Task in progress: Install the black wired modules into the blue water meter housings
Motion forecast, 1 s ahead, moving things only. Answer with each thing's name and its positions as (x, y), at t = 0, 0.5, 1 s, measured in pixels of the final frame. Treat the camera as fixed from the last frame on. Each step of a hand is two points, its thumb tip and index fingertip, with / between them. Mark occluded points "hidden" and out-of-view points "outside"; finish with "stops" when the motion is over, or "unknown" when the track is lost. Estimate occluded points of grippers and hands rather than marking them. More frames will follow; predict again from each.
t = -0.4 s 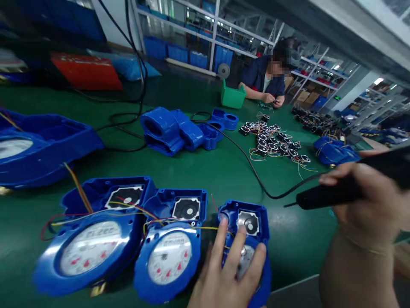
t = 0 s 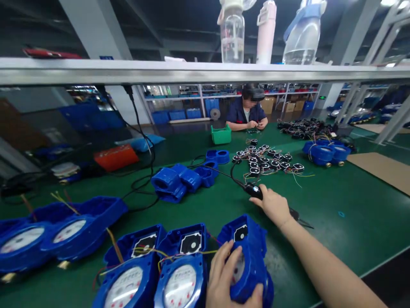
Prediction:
black electric screwdriver: (269, 200) (278, 204) (283, 205)
blue water meter with black module: (245, 258) (254, 262) (262, 267)
left hand: (244, 282)/(237, 250) (261, 299)/(260, 259) (264, 293)/(244, 258)
right hand: (256, 197)/(263, 189) (273, 211)/(275, 205) (288, 264)/(269, 250)

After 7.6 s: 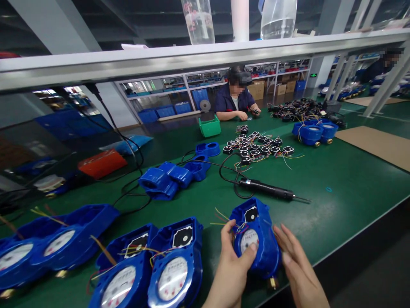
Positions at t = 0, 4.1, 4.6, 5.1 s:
black electric screwdriver: (268, 190) (204, 180) (199, 187) (188, 191)
blue water meter with black module: (176, 264) hidden (211, 239) (212, 243)
right hand: (285, 257)/(282, 228) (186, 178)/(191, 168) (184, 182)/(185, 177) (171, 189)/(176, 184)

